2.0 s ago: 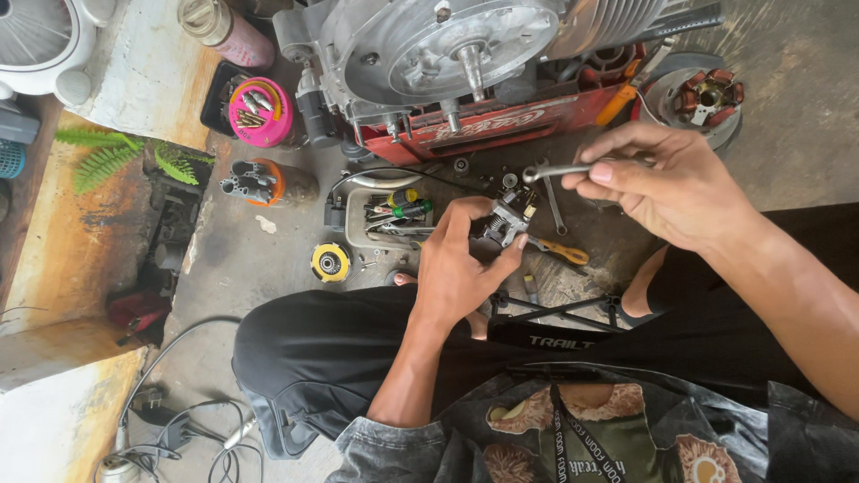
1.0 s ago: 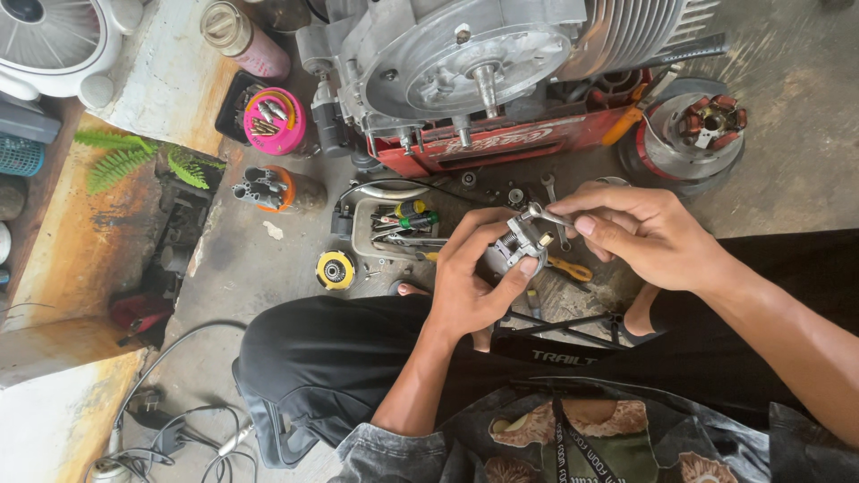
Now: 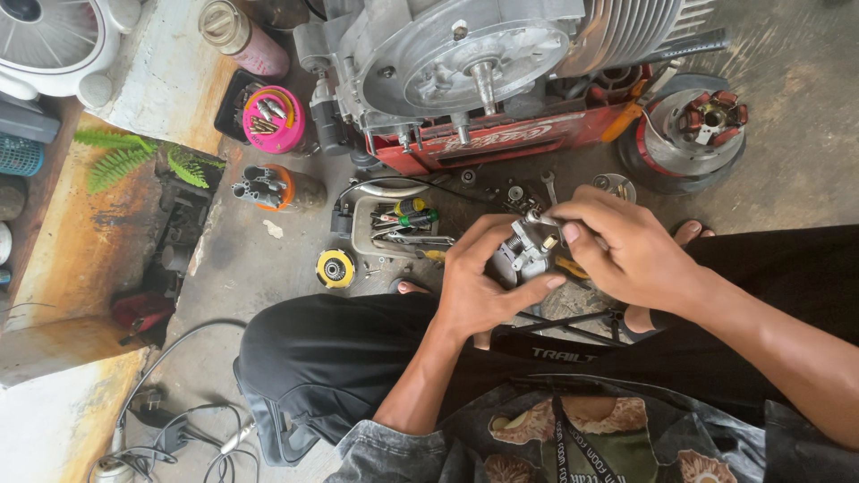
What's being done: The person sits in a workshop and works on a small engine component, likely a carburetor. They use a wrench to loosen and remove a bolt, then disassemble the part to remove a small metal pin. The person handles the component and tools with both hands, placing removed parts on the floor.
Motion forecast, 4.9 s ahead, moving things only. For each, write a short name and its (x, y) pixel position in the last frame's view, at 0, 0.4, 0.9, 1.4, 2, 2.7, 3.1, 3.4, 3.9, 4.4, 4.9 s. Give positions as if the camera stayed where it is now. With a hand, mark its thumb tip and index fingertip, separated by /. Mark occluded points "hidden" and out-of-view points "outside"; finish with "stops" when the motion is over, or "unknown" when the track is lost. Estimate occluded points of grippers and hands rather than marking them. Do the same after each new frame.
small grey metal carburetor part: (523, 255) (540, 281) (542, 298) (545, 275) (516, 238) (521, 239) (522, 240) (521, 244) (544, 292) (538, 266) (507, 238)
silver combination wrench: (585, 229) (600, 244) (602, 233) (571, 209) (558, 244) (568, 242) (570, 241) (570, 240) (594, 213) (584, 218) (560, 229)
small brass threaded pin: (549, 243) (557, 273) (562, 301) hidden hidden hidden hidden (545, 234) (572, 294) (549, 257) (530, 225)
left hand: (558, 278)/(533, 231) (563, 305)/(549, 280) (559, 336)/(569, 290) (568, 299)/(539, 274) (544, 256)/(518, 240) (545, 255)/(513, 228) (548, 255)/(514, 230) (549, 262)/(520, 241) (565, 325)/(556, 285) (557, 286)/(530, 262) (538, 253)/(509, 239)
right hand: (569, 224)/(541, 218) (570, 241)/(581, 241) (613, 227)/(596, 195) (569, 230)/(561, 207) (565, 290)/(553, 254) (562, 247)/(536, 201) (566, 244)/(537, 206) (571, 245)/(537, 206) (600, 211)/(589, 185) (581, 225)/(569, 219) (579, 256)/(557, 246)

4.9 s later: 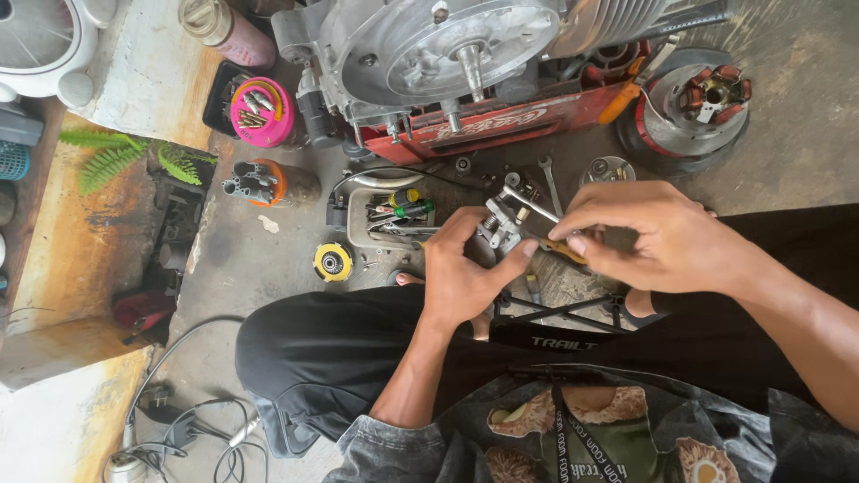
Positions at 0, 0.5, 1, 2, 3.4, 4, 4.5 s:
small grey metal carburetor part: (499, 229) (529, 284) (522, 246) (540, 276) (534, 269) (487, 225) (535, 275)
silver combination wrench: (553, 219) (590, 208) (564, 205) (592, 197) (582, 191) (545, 191) (591, 193)
small brass threaded pin: (522, 215) (561, 290) (565, 287) (574, 280) hidden (505, 208) (571, 277)
left hand: (531, 244)/(502, 230) (555, 313)/(539, 273) (544, 265)/(515, 244) (561, 296)/(539, 264) (552, 290)/(526, 264) (520, 238)/(497, 219) (559, 292)/(537, 259)
right hand: (573, 246)/(550, 237) (604, 204)/(590, 187) (570, 217)/(561, 202) (586, 182)/(572, 145) (589, 190)/(574, 147) (576, 212)/(573, 197) (588, 173)/(577, 135)

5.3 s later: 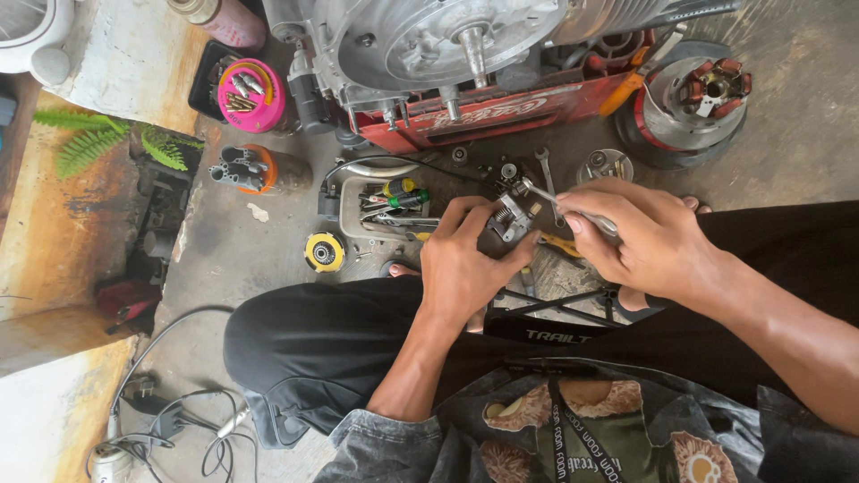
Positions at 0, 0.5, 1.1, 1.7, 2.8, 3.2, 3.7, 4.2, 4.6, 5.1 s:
small grey metal carburetor part: (509, 220) (508, 220) (498, 216) (506, 234) (533, 252) (513, 229) (520, 232) stops
silver combination wrench: (572, 209) (590, 192) (572, 221) (575, 209) (592, 191) (583, 196) (578, 200) stops
small brass threaded pin: (534, 209) (534, 208) (523, 203) (530, 228) (567, 251) (544, 221) (546, 223) stops
left hand: (532, 233)/(499, 210) (529, 231)/(500, 205) (521, 225)/(489, 200) (535, 258)/(518, 224) (559, 265)/(536, 226) (538, 242)/(510, 211) (542, 249)/(521, 215) stops
right hand: (576, 217)/(568, 199) (586, 204)/(587, 188) (577, 226)/(565, 212) (586, 208)/(570, 198) (586, 176)/(566, 159) (554, 221)/(555, 222) (550, 224)/(566, 238) (555, 234)/(552, 233) (555, 234)/(555, 236) (553, 230)/(566, 242)

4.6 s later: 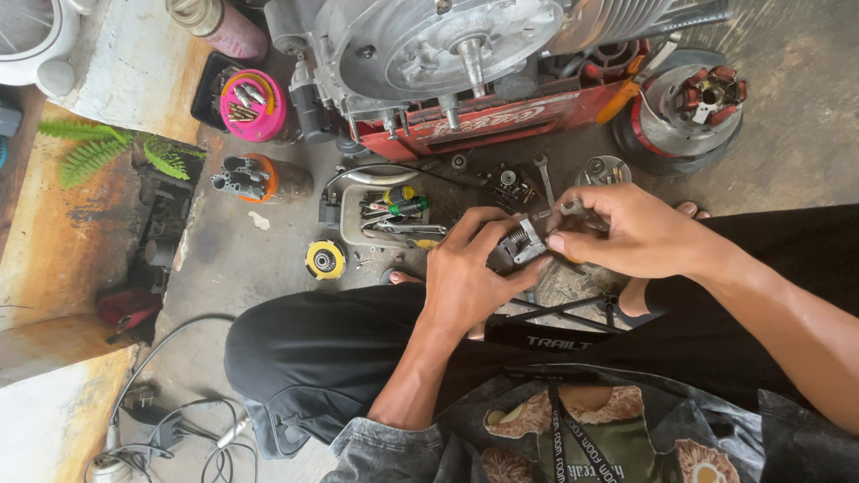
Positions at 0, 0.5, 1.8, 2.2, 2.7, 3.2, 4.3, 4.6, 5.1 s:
silver combination wrench: (574, 209) (573, 212) (574, 226) (578, 232) (576, 217) stops
right hand: (554, 240)/(554, 243) (551, 237)/(564, 248) (557, 248)/(560, 233) (560, 254)/(560, 238) (557, 248)/(555, 247) (555, 244)/(559, 249) (549, 240)/(566, 249) (548, 237)/(572, 250) (552, 242)/(558, 247)

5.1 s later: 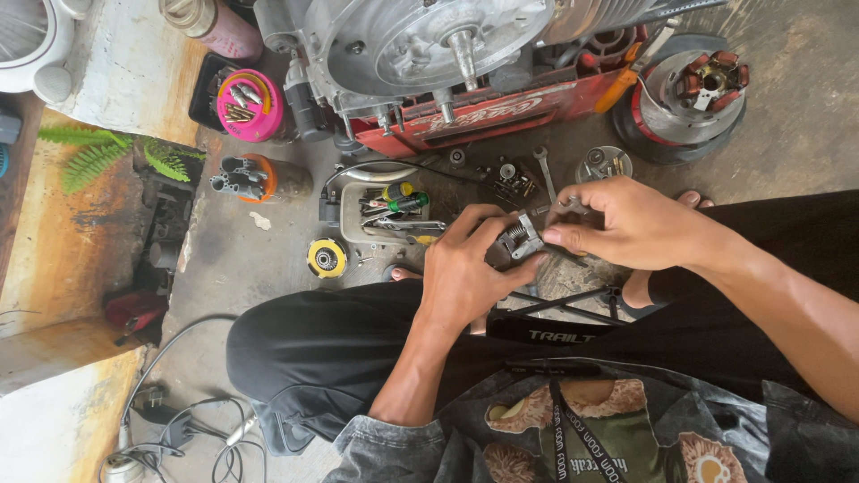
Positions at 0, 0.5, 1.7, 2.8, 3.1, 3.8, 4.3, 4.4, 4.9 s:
small grey metal carburetor part: (518, 237) (518, 226) (524, 220) (526, 220) (525, 218) (525, 219) (525, 220) (524, 220) (520, 213)
silver combination wrench: (574, 208) (578, 194) (580, 186) (584, 185) (587, 184) (586, 184) (585, 185) (584, 184) (619, 146)
left hand: (537, 254)/(517, 221) (539, 245)/(519, 211) (548, 234)/(526, 198) (550, 234)/(525, 204) (548, 234)/(524, 203) (546, 235)/(524, 205) (547, 235)/(522, 205) (547, 235)/(522, 205) (543, 228)/(513, 203)
right hand: (550, 234)/(556, 239) (559, 230)/(554, 226) (556, 205)/(581, 224) (563, 218)/(555, 216) (557, 205)/(591, 224) (557, 208)/(578, 222) (558, 210)/(572, 222) (560, 211)/(568, 221) (603, 174)/(589, 167)

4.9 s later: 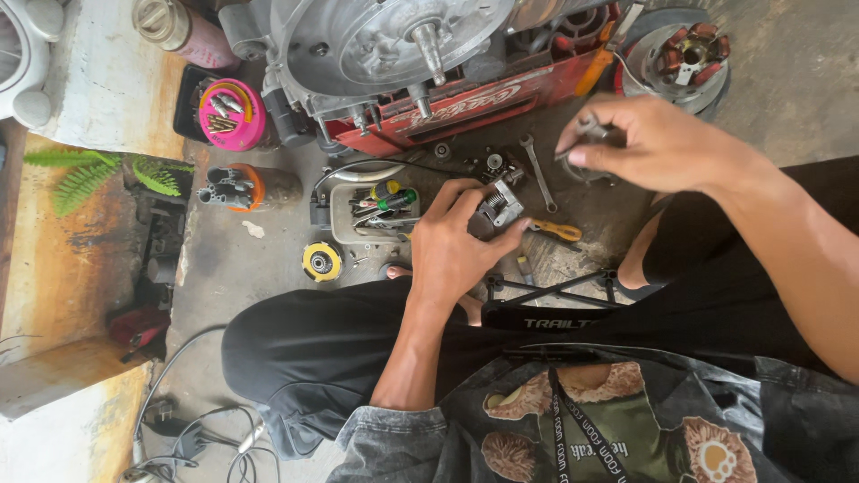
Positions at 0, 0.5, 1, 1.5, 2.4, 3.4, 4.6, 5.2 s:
small grey metal carburetor part: (499, 207) (519, 181) (493, 178) (450, 180) (413, 197) (470, 227) stops
silver combination wrench: (593, 131) (631, 113) (616, 123) (537, 155) (498, 165) (511, 176) stops
left hand: (523, 220)/(492, 197) (544, 196)/(513, 166) (517, 192)/(485, 167) (475, 190)/(441, 169) (439, 209)/(404, 187) (490, 244)/(466, 208) stops
right hand: (579, 161)/(565, 155) (611, 131)/(615, 116) (598, 134)/(601, 122) (529, 168)/(532, 158) (493, 172)/(496, 166) (479, 200)/(483, 196) (492, 194)/(495, 203) (489, 195)/(491, 197)

